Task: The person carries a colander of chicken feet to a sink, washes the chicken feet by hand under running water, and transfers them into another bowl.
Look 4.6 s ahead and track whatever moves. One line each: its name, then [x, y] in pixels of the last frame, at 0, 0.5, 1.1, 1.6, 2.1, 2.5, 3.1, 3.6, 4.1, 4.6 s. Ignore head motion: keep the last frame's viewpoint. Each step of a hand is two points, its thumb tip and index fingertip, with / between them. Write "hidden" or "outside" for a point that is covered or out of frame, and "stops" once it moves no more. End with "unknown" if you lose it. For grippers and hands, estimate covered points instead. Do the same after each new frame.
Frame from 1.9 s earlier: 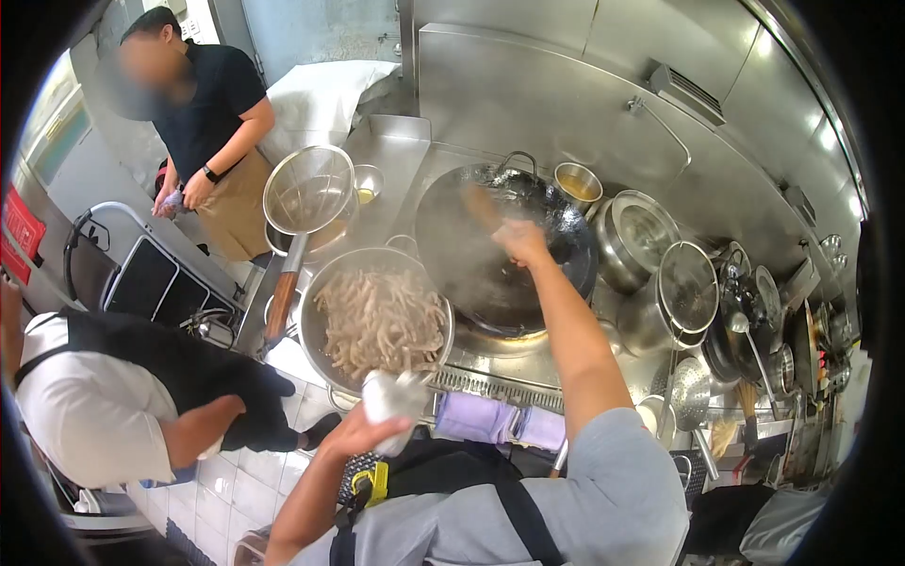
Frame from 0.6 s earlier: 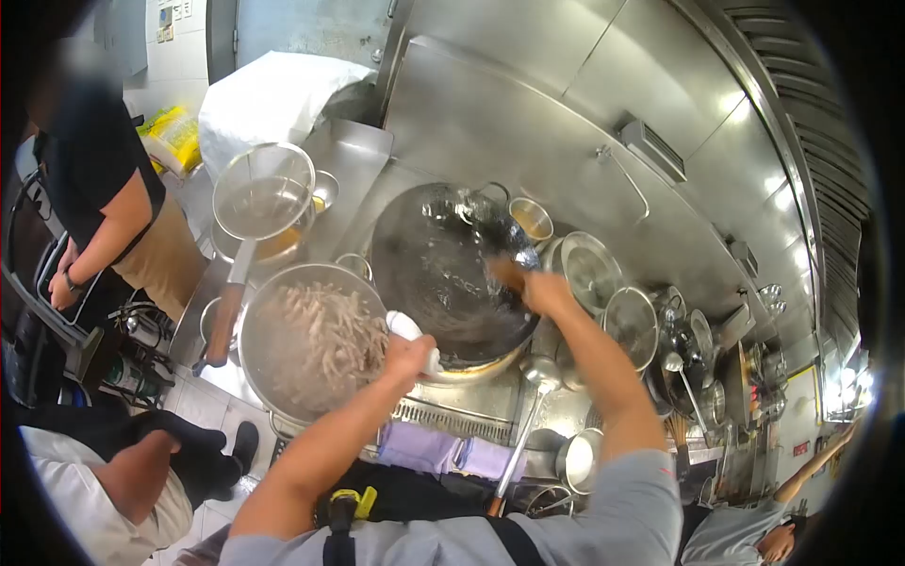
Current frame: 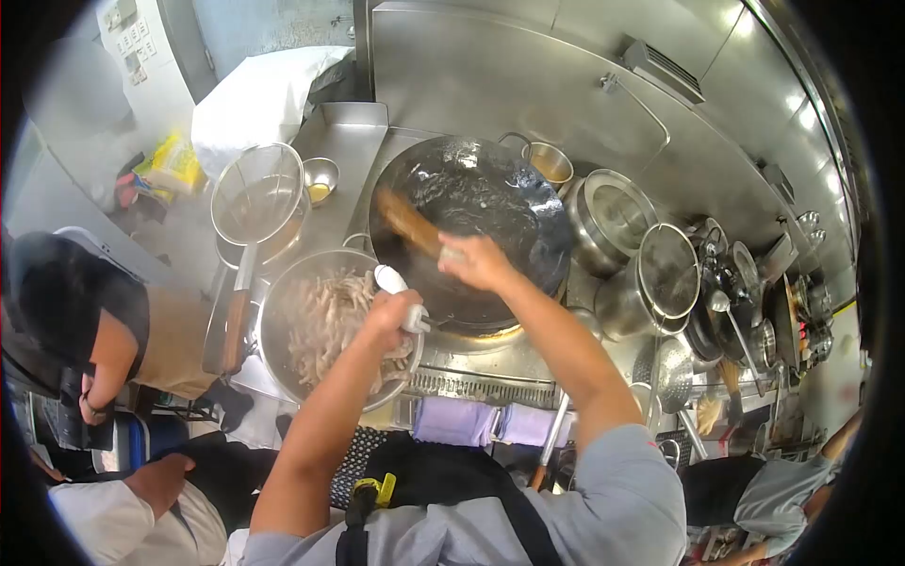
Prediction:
large black wok: [471, 233] [474, 241] [466, 243] [463, 253] [458, 242] [460, 248] [485, 250] [502, 258] [491, 258] [490, 251]
bamboo wok brush: [417, 229] [454, 203] [492, 355] [560, 311] [544, 307] [554, 312] [573, 288] [573, 309] [546, 386] [543, 391]
white cloth: [397, 291] [399, 291] [398, 314] [386, 311] [380, 299] [381, 309] [416, 319] [404, 341] [446, 323] [465, 412]
left hand: [418, 297]/[418, 295] [418, 299]/[419, 299] [420, 340]/[415, 323] [407, 346]/[396, 324] [403, 336]/[388, 314] [402, 343]/[387, 320] [432, 373]/[396, 326] [436, 385]/[406, 344] [480, 336]/[473, 331] [468, 444]/[469, 401]
right hand: [444, 268]/[443, 236] [458, 227]/[466, 213] [523, 408]/[521, 378] [576, 362]/[577, 335] [562, 354]/[563, 337] [576, 352]/[577, 322] [577, 313]/[585, 300] [585, 353]/[592, 341] [556, 420]/[561, 410] [498, 466]/[505, 456]

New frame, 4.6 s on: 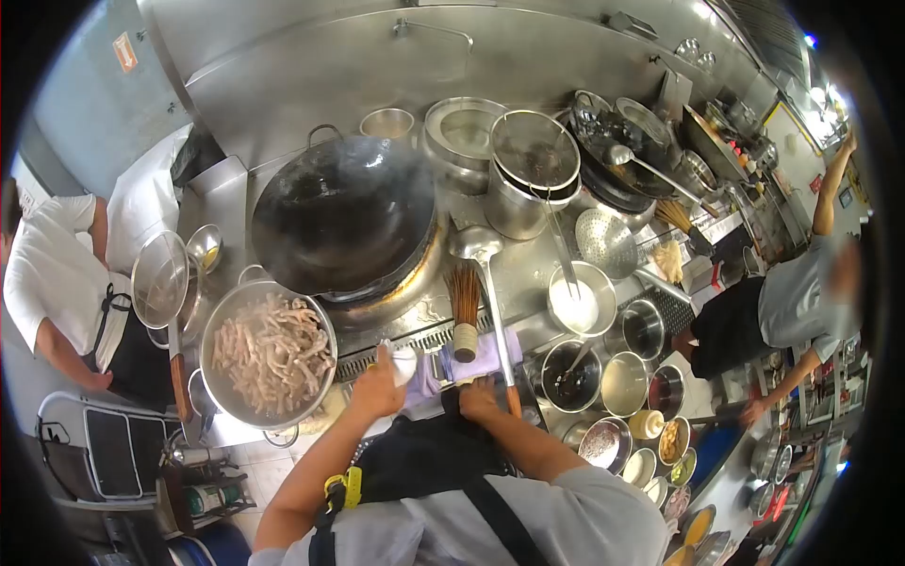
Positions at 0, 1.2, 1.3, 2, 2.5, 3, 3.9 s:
left hand: [400, 388]/[378, 348] [408, 394]/[393, 346] [409, 399]/[398, 351] [446, 416]/[436, 381] [450, 508]/[449, 483] [303, 528]/[285, 505] outside
right hand: [465, 400]/[468, 388] [464, 384]/[478, 371] [469, 384]/[478, 370] [470, 448]/[471, 438] [459, 498]/[460, 484] [339, 509]/[338, 496] [138, 436]/[142, 435]

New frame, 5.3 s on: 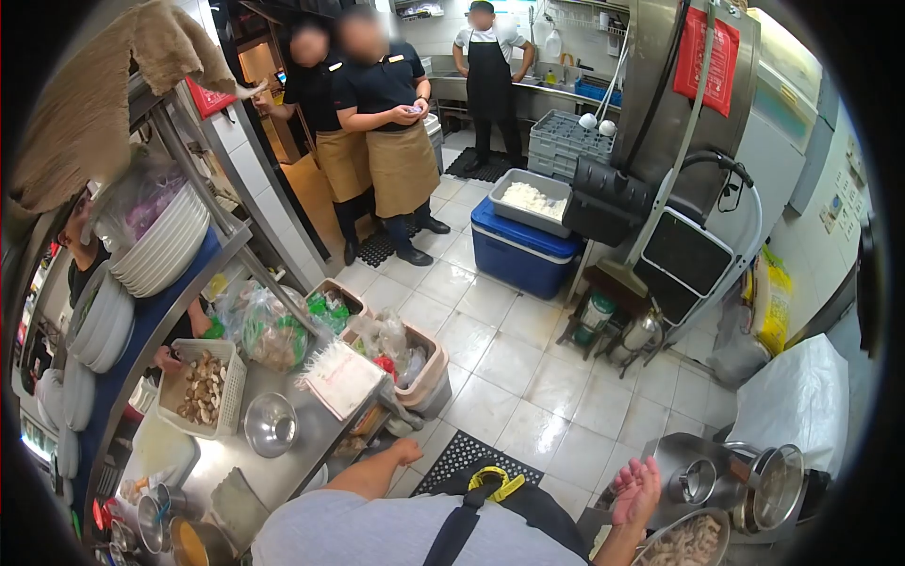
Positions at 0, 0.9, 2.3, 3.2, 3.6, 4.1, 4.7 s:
left hand: [421, 454]/[414, 459] [427, 437]/[421, 439] [427, 441]/[421, 445] [424, 438]/[420, 434] [438, 442]/[440, 435] [484, 440]/[485, 430] [474, 422]/[475, 413]
right hand: [647, 468]/[650, 457] [642, 441]/[637, 432] [646, 444]/[640, 432] [633, 445]/[629, 434] [630, 470]/[628, 461] [617, 540]/[612, 531] [645, 542]/[641, 534]

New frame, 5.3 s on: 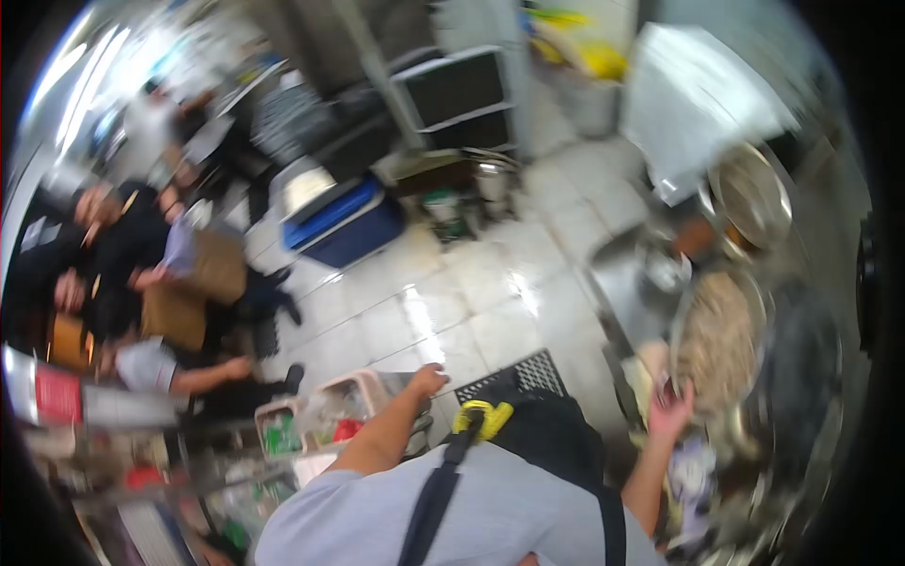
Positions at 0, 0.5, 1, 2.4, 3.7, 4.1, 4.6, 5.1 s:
metal colander of chicken feet: [717, 340] [717, 340] [717, 340] [720, 342] [331, 443] [324, 452] [375, 454] [380, 427]
left hand: [447, 380]/[441, 370] [431, 406]/[426, 398] [514, 386]/[508, 373] [683, 302]/[692, 291] [337, 470]/[320, 454] [363, 484]/[343, 481] [430, 481]/[417, 488] [409, 491]/[403, 498]
right hand: [687, 381]/[680, 374] [693, 380]/[685, 372] [674, 380]/[665, 379] [673, 406]/[670, 391] [445, 467]/[434, 455] [416, 418]/[411, 420] [442, 395]/[439, 408] [432, 379]/[434, 385]

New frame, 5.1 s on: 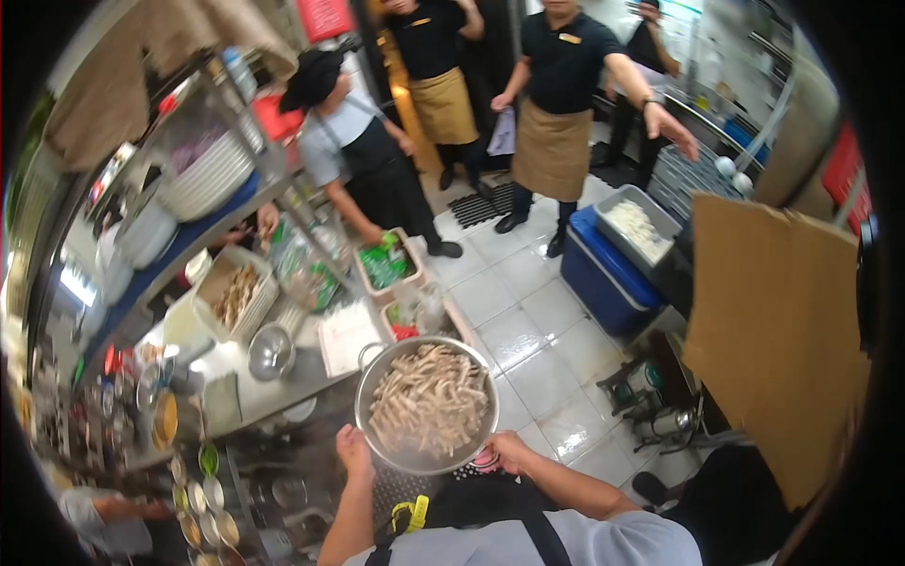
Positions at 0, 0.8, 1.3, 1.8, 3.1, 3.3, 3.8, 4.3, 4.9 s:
metal colander of chicken feet: [427, 405] [436, 392] [436, 390] [461, 366] [457, 276] [469, 270] [451, 284] [425, 262] [471, 221]
left hand: [360, 432]/[350, 424] [363, 368]/[357, 362] [370, 363]/[363, 357] [372, 355]/[374, 355] [356, 297]/[361, 302] [365, 301]/[373, 305] [358, 332]/[364, 335] [336, 302]/[343, 307] [388, 262]/[396, 266]
right hand: [483, 447]/[477, 448] [501, 407]/[499, 416] [503, 401]/[500, 409] [531, 355]/[529, 365] [516, 239]/[514, 244] [525, 228]/[516, 231] [494, 231]/[488, 236] [472, 215]/[462, 216] [501, 177]/[496, 183]

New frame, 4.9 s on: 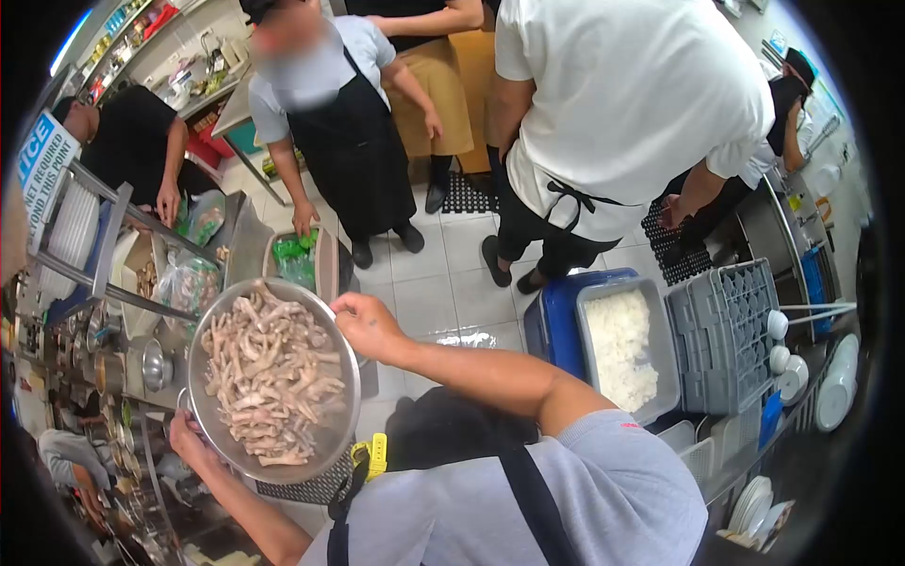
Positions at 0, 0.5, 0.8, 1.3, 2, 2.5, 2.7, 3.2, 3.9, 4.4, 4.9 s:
metal colander of chicken feet: [274, 381] [251, 398] [228, 372] [214, 364] [209, 393] [207, 403] [210, 408] [218, 422] [229, 409] [235, 386] [240, 401]
left hand: [176, 410]/[185, 415] [181, 447]/[189, 449] [171, 434]/[180, 435] [168, 434]/[178, 439] [172, 462]/[186, 464] [174, 466]/[189, 475] [176, 469]/[191, 478] [182, 480]/[196, 486] [181, 471]/[187, 464] [178, 436]/[183, 435] [177, 427]/[180, 428]
right hand: [341, 317]/[336, 317] [292, 320]/[287, 321] [252, 289]/[251, 293] [230, 269]/[229, 276] [209, 309]/[210, 316] [206, 324]/[208, 328] [208, 330]/[210, 334] [217, 345]/[218, 349] [237, 316]/[236, 321] [258, 306]/[258, 301] [275, 337]/[275, 331]

